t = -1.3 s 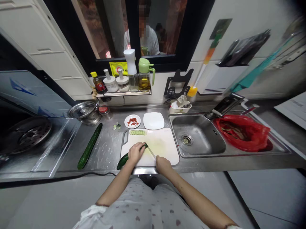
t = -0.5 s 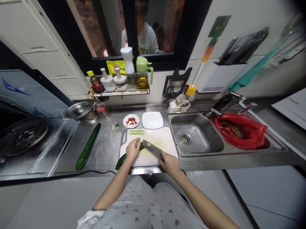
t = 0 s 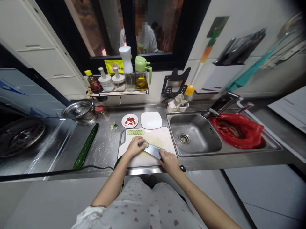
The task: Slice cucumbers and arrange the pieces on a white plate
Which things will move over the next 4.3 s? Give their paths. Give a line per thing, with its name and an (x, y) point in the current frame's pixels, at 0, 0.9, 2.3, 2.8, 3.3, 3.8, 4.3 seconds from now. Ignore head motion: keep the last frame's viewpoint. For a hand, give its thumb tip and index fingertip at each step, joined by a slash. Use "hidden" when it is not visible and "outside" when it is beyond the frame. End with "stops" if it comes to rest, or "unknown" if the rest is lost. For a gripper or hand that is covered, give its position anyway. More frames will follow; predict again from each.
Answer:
kitchen knife with black handle: (155, 152) (162, 153) (163, 149) (165, 146) stops
partly cut cucumber: (119, 160) (119, 160) (119, 160) (130, 151) (129, 153) (117, 145) (109, 145)
round cucumber slice: (143, 144) (144, 134) stops
left hand: (146, 145)/(146, 142) (143, 134)/(144, 133) (140, 133)/(140, 133) (137, 150)/(135, 144) (133, 154)/(135, 146) (121, 145)/(119, 138) (113, 143)/(109, 138)
right hand: (161, 160)/(160, 151) (168, 161)/(167, 155) (168, 156)/(167, 155) (167, 147)/(167, 151) (168, 148)/(170, 147) stops

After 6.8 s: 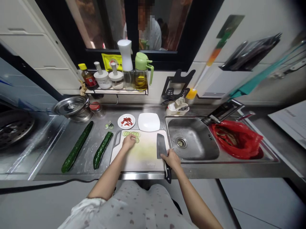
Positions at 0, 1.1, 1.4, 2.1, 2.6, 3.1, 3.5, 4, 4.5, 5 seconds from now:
kitchen knife with black handle: (162, 151) (144, 153) (144, 152) (142, 150) (142, 150) (145, 153) (152, 151) stops
round cucumber slice: (137, 140) (132, 144) (132, 143) (133, 144) (133, 144) (133, 144) (133, 143) (125, 139) stops
left hand: (134, 141)/(134, 138) (129, 143)/(128, 141) (130, 142)/(128, 141) (130, 142)/(127, 141) (130, 142)/(128, 141) (132, 144)/(130, 142) (130, 143)/(130, 142) (122, 139)/(122, 138) (138, 135)/(138, 131) (138, 135)/(138, 132)
right hand: (162, 154)/(167, 154) (151, 157)/(150, 158) (153, 157)/(149, 157) (151, 155)/(147, 154) (152, 156)/(147, 155) (155, 159)/(151, 159) (157, 157)/(157, 159) stops

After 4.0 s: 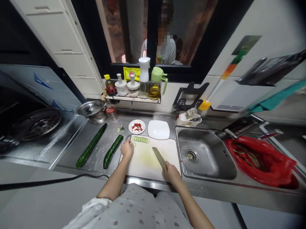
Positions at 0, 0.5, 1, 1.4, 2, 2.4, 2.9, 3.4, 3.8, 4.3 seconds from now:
kitchen knife with black handle: (160, 158) (160, 160) (160, 160) (160, 160) (160, 159) (158, 160) (152, 163) (152, 162) (151, 160) (150, 158)
round cucumber slice: (147, 141) (147, 141) (147, 140) (147, 140) (144, 150) stops
left hand: (131, 144)/(131, 142) (146, 141)/(147, 138) (146, 141)/(147, 138) (146, 141)/(147, 139) (143, 149)/(145, 149) (139, 148)/(140, 147) stops
right hand: (165, 165)/(164, 167) (165, 166)/(164, 167) (165, 166)/(164, 167) (165, 166)/(164, 166) (165, 166)/(164, 166) (164, 169)/(162, 168) (159, 171)/(157, 170) (160, 171)/(156, 169) (160, 170)/(156, 168) (157, 167)/(154, 165)

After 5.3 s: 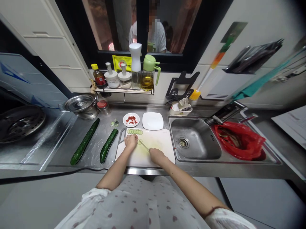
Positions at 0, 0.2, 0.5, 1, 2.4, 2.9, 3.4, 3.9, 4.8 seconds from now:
kitchen knife with black handle: (146, 147) (148, 148) (150, 151) (146, 147) (154, 147) stops
round cucumber slice: (139, 141) (140, 142) (140, 142) (139, 142) (141, 142) (139, 143) (130, 139) stops
left hand: (136, 139)/(137, 139) (136, 138)/(137, 139) (136, 140)/(137, 139) (136, 140)/(137, 140) (137, 140)/(138, 140) (137, 143)/(137, 142) (126, 139)/(128, 139) (126, 138)/(127, 138) (139, 132)/(140, 131)
right hand: (153, 154)/(150, 153) (156, 157)/(153, 155) (158, 159)/(155, 157) (153, 154)/(150, 153) (160, 154)/(158, 153) (159, 155)/(159, 156) stops

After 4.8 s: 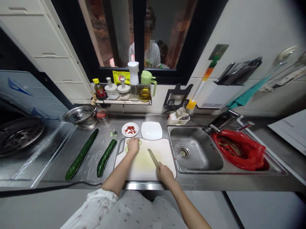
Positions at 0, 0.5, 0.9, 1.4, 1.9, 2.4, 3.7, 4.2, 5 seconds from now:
kitchen knife with black handle: (154, 160) (153, 160) (148, 165) (148, 165) (147, 164) (145, 162) (145, 159) (147, 161) (160, 157)
round cucumber slice: (140, 142) (140, 153) stops
left hand: (137, 142)/(139, 141) (137, 153)/(138, 151) (134, 153)/(137, 153) (134, 154)/(137, 153) (134, 154)/(137, 153) (134, 154)/(137, 153) (135, 154)/(137, 153) (135, 154)/(137, 153) (138, 154)/(138, 151)
right hand: (159, 167)/(158, 168) (159, 167)/(158, 168) (155, 173)/(153, 172) (155, 175)/(152, 172) (154, 174)/(151, 172) (153, 171)/(149, 169) (153, 164)/(150, 164) (156, 168)/(152, 167) (163, 166)/(162, 163)

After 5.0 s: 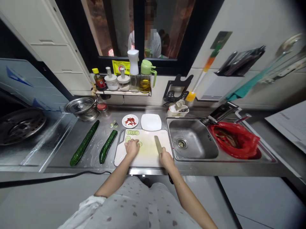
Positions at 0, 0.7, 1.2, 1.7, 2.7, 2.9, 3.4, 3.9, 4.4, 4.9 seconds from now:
kitchen knife with black handle: (159, 146) (157, 144) (157, 144) (157, 144) (156, 143) (157, 143) (156, 143) (156, 144) (149, 151) (147, 152)
round cucumber slice: (140, 144) (140, 144) (130, 142) (128, 141) hidden hidden hidden hidden hidden hidden
round cucumber slice: (137, 133) (137, 133) (137, 133) (137, 133) (137, 132) (137, 132) (138, 143) stops
left hand: (138, 143)/(138, 141) (137, 143)/(138, 144) (127, 142)/(128, 141) (124, 141)/(125, 140) (136, 133)/(136, 131) (135, 133)/(136, 131) (138, 141)/(140, 141) (139, 145)/(139, 141) stops
right hand: (162, 154)/(161, 151) (161, 154)/(160, 151) (161, 153)/(160, 151) (160, 153)/(159, 151) (160, 154)/(159, 151) (160, 154)/(159, 151) (161, 154)/(159, 151) (161, 154)/(159, 151) (156, 160)/(153, 157) (155, 162)/(152, 158)

